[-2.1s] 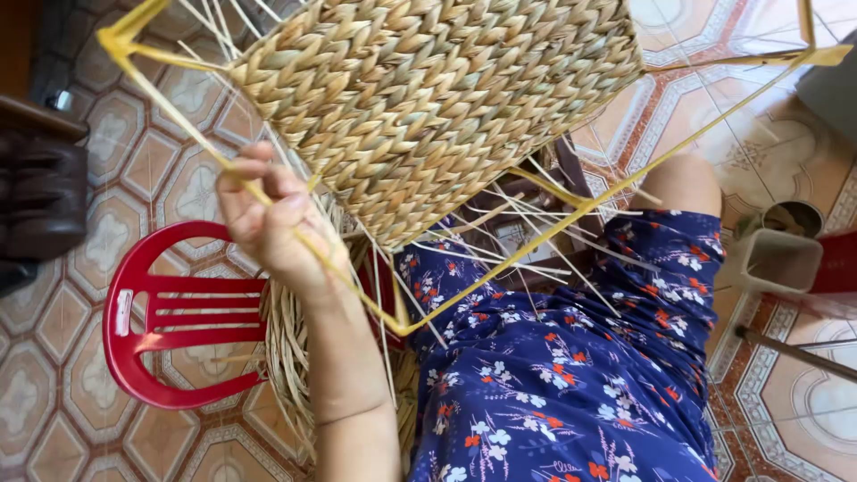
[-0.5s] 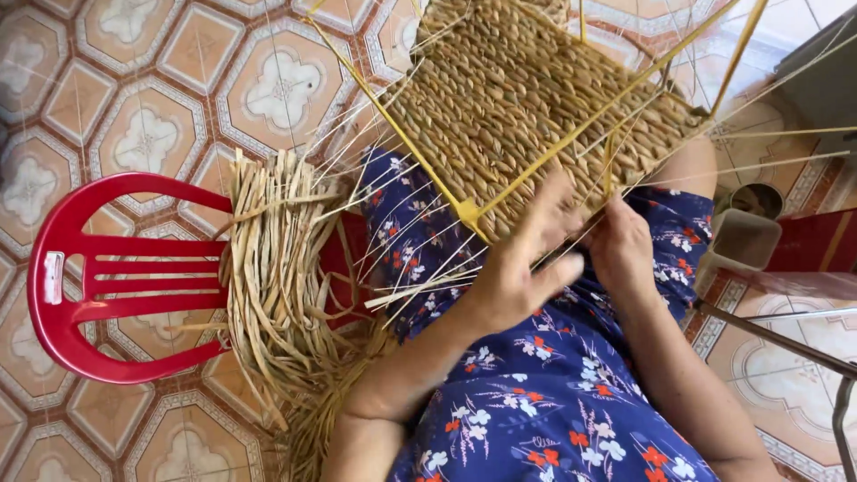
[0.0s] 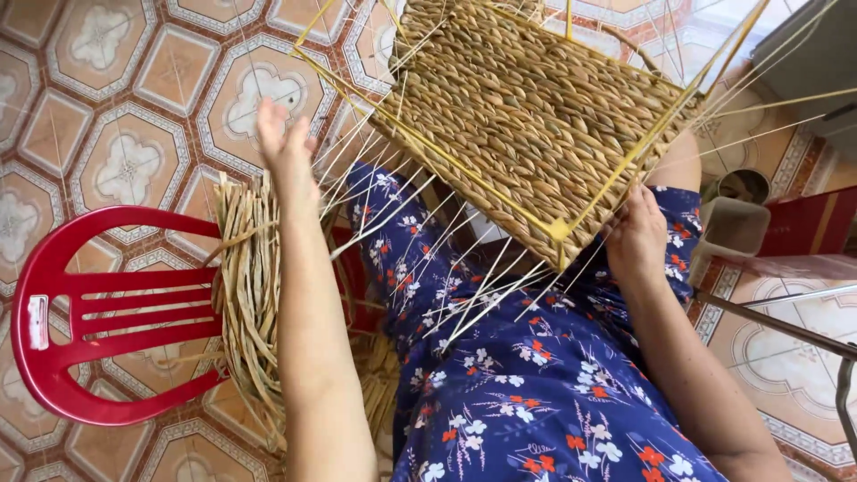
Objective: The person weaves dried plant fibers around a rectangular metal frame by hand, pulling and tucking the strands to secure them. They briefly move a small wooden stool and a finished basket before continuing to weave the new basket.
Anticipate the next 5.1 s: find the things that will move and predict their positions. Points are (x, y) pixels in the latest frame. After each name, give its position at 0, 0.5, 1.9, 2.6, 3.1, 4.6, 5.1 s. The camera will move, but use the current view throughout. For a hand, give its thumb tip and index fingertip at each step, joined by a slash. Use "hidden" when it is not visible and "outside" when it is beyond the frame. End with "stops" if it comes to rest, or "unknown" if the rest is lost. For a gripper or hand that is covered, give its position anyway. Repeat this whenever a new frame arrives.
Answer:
unfinished woven basket on yellow metal frame: (529, 120) (524, 138) (544, 202) (560, 184) (524, 190) (513, 165) (514, 171)
left hand: (307, 121)/(274, 100) (312, 69)/(320, 56) (327, 164)/(345, 153) (118, 247)/(122, 230) (444, 280)/(459, 261) (392, 164)/(353, 122) (381, 150)/(346, 115)
right hand: (638, 187)/(624, 178) (697, 168)/(683, 159) (695, 190)/(684, 192) (796, 228)/(782, 227) (472, 280)/(452, 268) (434, 266)/(422, 247) (391, 224)/(402, 215)

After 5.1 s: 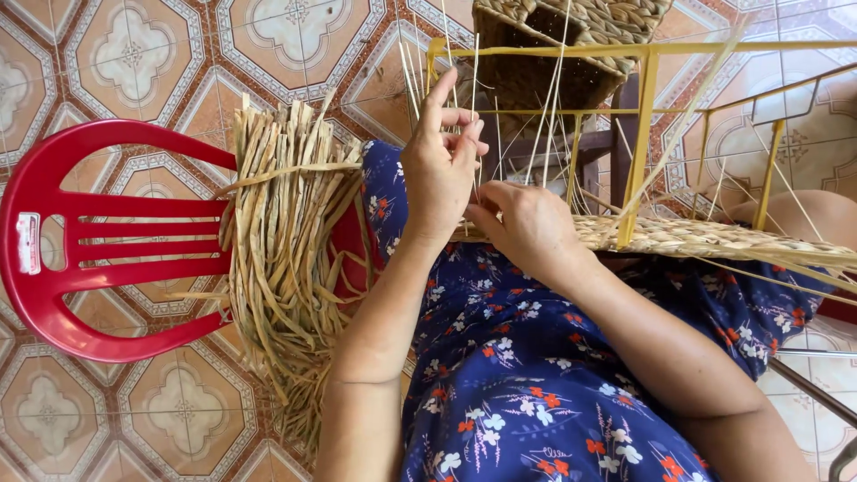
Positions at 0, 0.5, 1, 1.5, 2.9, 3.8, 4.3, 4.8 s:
unfinished woven basket on yellow metal frame: (636, 187) (634, 185) (640, 189) (644, 181) (648, 182) (649, 177) (669, 185) (686, 196)
left hand: (478, 125)/(452, 76) (469, 239)/(461, 232) (496, 241)/(470, 205) (498, 241)/(494, 226) (499, 186)/(491, 194) (514, 125)/(496, 140) (500, 157)/(452, 122) (663, 278)/(693, 232)
right hand: (471, 212)/(483, 204) (479, 193)/(488, 203) (484, 206)/(505, 218) (487, 237)/(501, 232) (519, 211)/(524, 200) (499, 214)/(510, 209) (503, 217)/(516, 194) (673, 278)/(690, 257)

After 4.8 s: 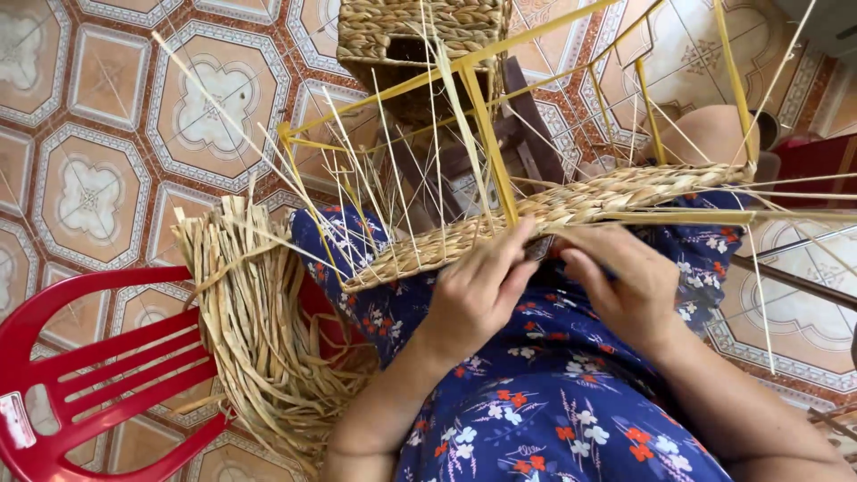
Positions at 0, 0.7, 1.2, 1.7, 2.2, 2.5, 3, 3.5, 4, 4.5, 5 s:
unfinished woven basket on yellow metal frame: (529, 181) (524, 177) (519, 172) (523, 180) (518, 178) (521, 180) (520, 180) (511, 179) (511, 183) (517, 181) (510, 187)
left hand: (540, 267)/(531, 225) (535, 219)/(509, 177) (524, 199)/(508, 191) (554, 225)/(537, 219) (555, 229)/(549, 220) (547, 233)/(553, 231) (547, 245)/(555, 235) (544, 216)/(531, 208) (578, 221)/(569, 207) (572, 230)/(578, 217) (573, 214)/(559, 210)
right hand: (559, 256)/(562, 233) (511, 142)/(509, 115) (561, 192)/(564, 186) (525, 128)/(525, 128) (557, 153)/(546, 150) (579, 214)/(567, 211) (572, 239)/(564, 237) (550, 193)/(551, 172) (585, 155)/(569, 160) (599, 212)/(584, 210) (541, 138)/(558, 73)

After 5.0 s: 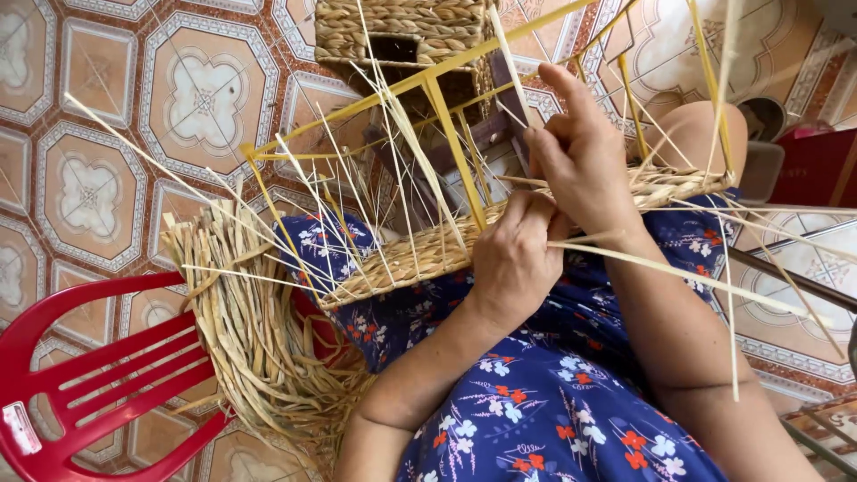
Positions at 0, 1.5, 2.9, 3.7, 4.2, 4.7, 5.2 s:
unfinished woven basket on yellow metal frame: (502, 187) (490, 182) (486, 188) (477, 190) (474, 188) (482, 194) (471, 193)
left hand: (570, 215)/(555, 211) (596, 206)/(581, 201) (573, 172)/(571, 171) (596, 200)/(578, 184) (607, 193)/(592, 188) (602, 211)/(623, 196) (599, 173)/(598, 182)
right hand: (534, 133)/(551, 62) (575, 100)/(567, 106) (631, 169)/(631, 144) (589, 118)/(602, 113) (596, 125)/(607, 126) (635, 162)/(644, 167) (668, 173)/(680, 159)

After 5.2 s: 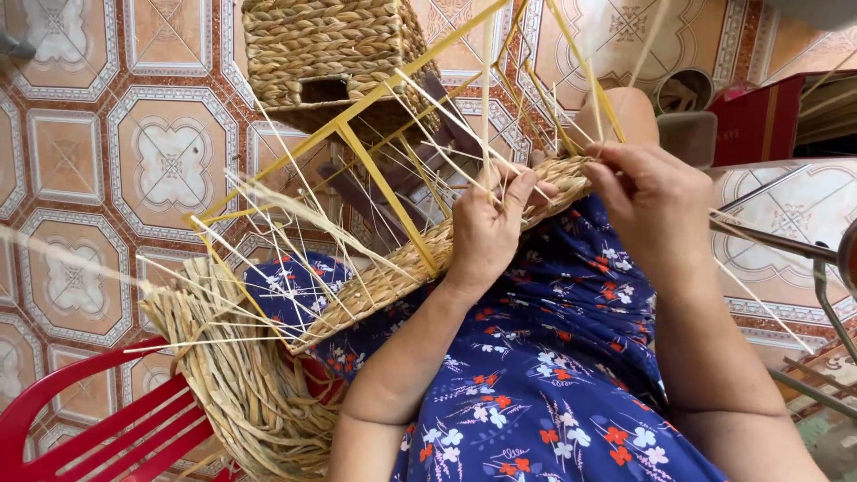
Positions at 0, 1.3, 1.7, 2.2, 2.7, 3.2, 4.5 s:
unfinished woven basket on yellow metal frame: (422, 208) (418, 206) (421, 207) (418, 208) (422, 203) (421, 216) (98, 358)
small dark wooden stool: (408, 167) (408, 167) (408, 167) (408, 167) (408, 167) (408, 167) (437, 199)
left hand: (531, 170)/(535, 179) (557, 166)/(549, 164) (590, 177)/(563, 167) (573, 188)/(589, 161) (595, 170)/(589, 154) (562, 215)/(568, 170) outside
right hand: (591, 160)/(599, 145) (572, 128)/(572, 112) (564, 112)/(568, 100) (632, 130)/(632, 129) (635, 116)/(628, 128) (616, 268)/(606, 244) (485, 189)/(504, 169)

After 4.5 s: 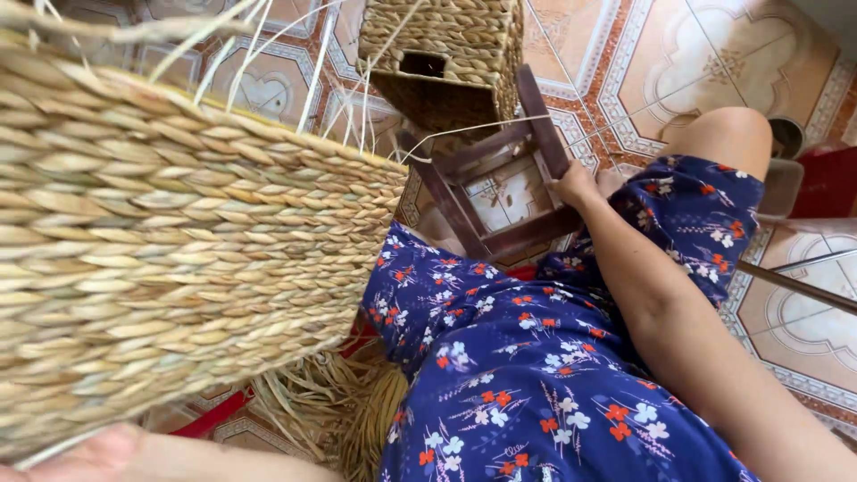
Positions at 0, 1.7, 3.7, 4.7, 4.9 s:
unfinished woven basket on yellow metal frame: (174, 228) hidden (184, 235) (195, 132) (213, 105)
small dark wooden stool: (498, 181) (718, 37) outside stops
finished woven basket with handle slot: (442, 60) (442, 60) (543, 83) (532, 145) (537, 150)
right hand: (546, 182)/(569, 168) (647, 21)/(657, 3) (656, 23)/(640, 27) (635, 124)/(650, 130) (615, 154)/(644, 138)

